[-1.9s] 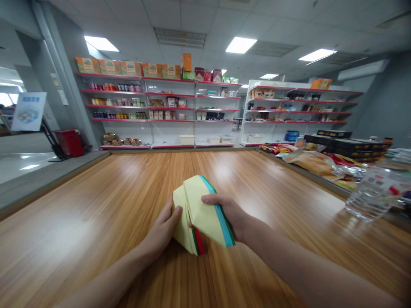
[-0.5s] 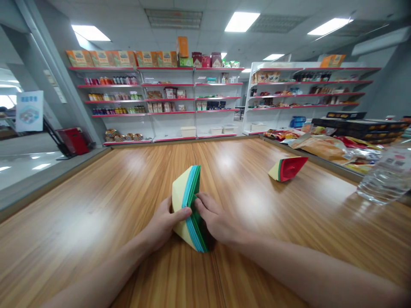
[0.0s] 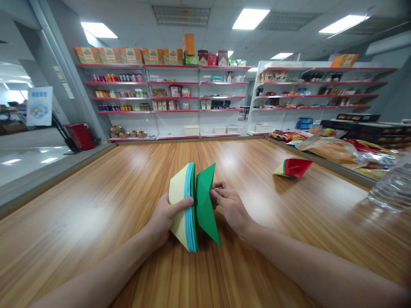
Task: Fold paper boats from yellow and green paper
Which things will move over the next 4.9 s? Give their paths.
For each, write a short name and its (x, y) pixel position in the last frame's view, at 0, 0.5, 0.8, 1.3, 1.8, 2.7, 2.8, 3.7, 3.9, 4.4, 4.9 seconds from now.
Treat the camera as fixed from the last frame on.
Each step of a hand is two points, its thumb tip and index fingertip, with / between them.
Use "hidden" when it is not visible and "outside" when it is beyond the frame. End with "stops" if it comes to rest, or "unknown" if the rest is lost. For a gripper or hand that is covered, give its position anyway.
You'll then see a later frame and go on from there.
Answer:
stack of yellow and blue paper boats: (182, 207) (157, 196) (142, 190) stops
green origami paper boat: (207, 204) (208, 213) (204, 227) (198, 229) (194, 245) (186, 235) (187, 234) (199, 220) (196, 220) stops
right hand: (209, 191)/(207, 204) (209, 200)/(215, 208) (203, 209)/(202, 207) (206, 203)/(204, 204) (209, 202)/(204, 203) (211, 193)/(212, 194) (211, 191)/(212, 187) (208, 193)/(209, 203) (209, 194)/(211, 204) (211, 194)/(213, 204) (198, 216)/(204, 200)

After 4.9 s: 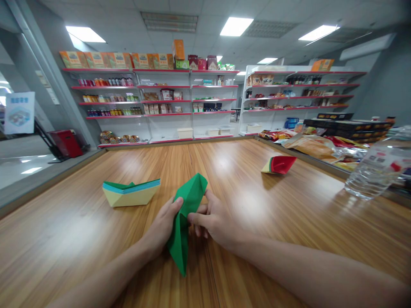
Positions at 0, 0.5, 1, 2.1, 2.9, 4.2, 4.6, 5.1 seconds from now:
green origami paper boat: (184, 218) (185, 217) (185, 216) (185, 208) (182, 212) (191, 194) (187, 182) (186, 195)
left hand: (184, 197)/(193, 206) (182, 194)/(188, 208) (178, 192)/(184, 194) (178, 201)/(180, 197) (179, 203)/(180, 200) (174, 197)/(178, 190) (172, 195)/(170, 187) (162, 188)/(168, 191)
right hand: (187, 215)/(193, 200) (193, 208)/(201, 195) (199, 202)/(201, 193) (204, 195)/(198, 194) (200, 206)/(196, 205) (217, 176)/(219, 179) (218, 174)/(221, 177) (210, 182)/(208, 183)

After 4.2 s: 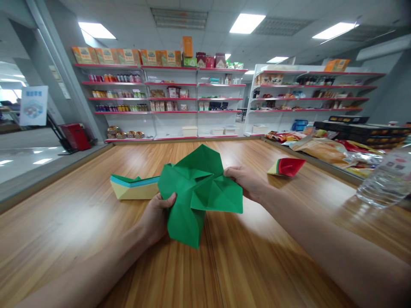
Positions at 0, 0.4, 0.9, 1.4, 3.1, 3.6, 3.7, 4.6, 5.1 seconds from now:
green origami paper boat: (196, 192) (193, 180) (192, 192) (190, 188) (196, 202) (213, 211) (220, 225) (228, 246) (212, 268)
left hand: (180, 194)/(184, 187) (178, 191)/(176, 184) (169, 184)/(174, 188) (165, 183)/(169, 185) (180, 206)/(197, 195) (215, 227)/(224, 222) (229, 245)/(241, 247) (229, 299)/(236, 244) (206, 253)/(196, 204)
right hand: (223, 175)/(225, 178) (224, 174)/(227, 176) (216, 181)/(214, 181) (218, 176)/(216, 176) (211, 190)/(209, 191) (233, 175)/(232, 177) (234, 179)/(233, 181) (224, 192)/(220, 190) (189, 235)/(190, 207)

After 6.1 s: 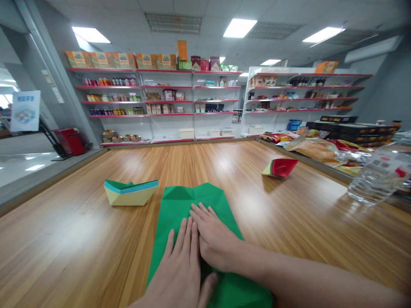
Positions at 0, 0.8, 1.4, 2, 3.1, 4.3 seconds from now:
stack of yellow and blue paper boats: (131, 194) (131, 194) (131, 194) (131, 194) (115, 194) (192, 214)
green origami paper boat: (202, 244) (197, 243) (198, 246) (192, 241) (186, 287) (186, 287)
left hand: (206, 266)/(198, 224) (207, 255)/(193, 215) (203, 259)/(192, 224) outside (165, 194)/(164, 182) (188, 211)/(192, 193)
right hand: (197, 235)/(189, 212) (196, 222)/(195, 203) (195, 223)/(192, 204) (201, 207)/(199, 192) (188, 242)/(178, 232) (199, 205)/(199, 195)

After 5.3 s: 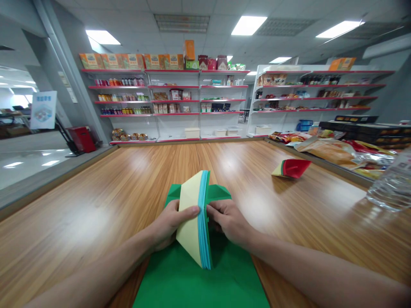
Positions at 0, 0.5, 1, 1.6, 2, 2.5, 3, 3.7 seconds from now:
stack of yellow and blue paper boats: (194, 219) (150, 184) stops
green origami paper boat: (210, 214) (207, 212) (206, 218) (199, 225) (206, 235) (203, 231) (194, 222) (196, 219)
left hand: (200, 210)/(204, 209) (152, 175)/(154, 178) unknown
right hand: (203, 206)/(211, 222) (211, 198)/(218, 214) (207, 208)/(219, 224) (206, 207)/(208, 215) (207, 199)/(212, 216) (213, 202)/(214, 212) (225, 194)/(232, 204) (206, 210)/(213, 232)

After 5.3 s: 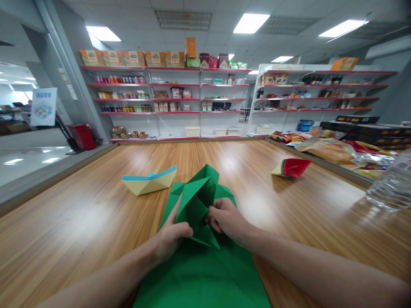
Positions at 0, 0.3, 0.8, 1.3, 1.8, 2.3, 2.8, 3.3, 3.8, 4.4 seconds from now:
green origami paper boat: (198, 205) (204, 203) (205, 204) (203, 198) (190, 191) (185, 194) (186, 192) (191, 198) (199, 207) (204, 222)
right hand: (206, 214)/(210, 225) (198, 225)/(201, 230) (201, 221)/(208, 227) (206, 210)/(208, 218) (202, 219)/(201, 227) (203, 215)/(212, 227) (203, 204)/(213, 216) (217, 199)/(217, 207) (204, 203)/(203, 199) (212, 211)/(212, 210)

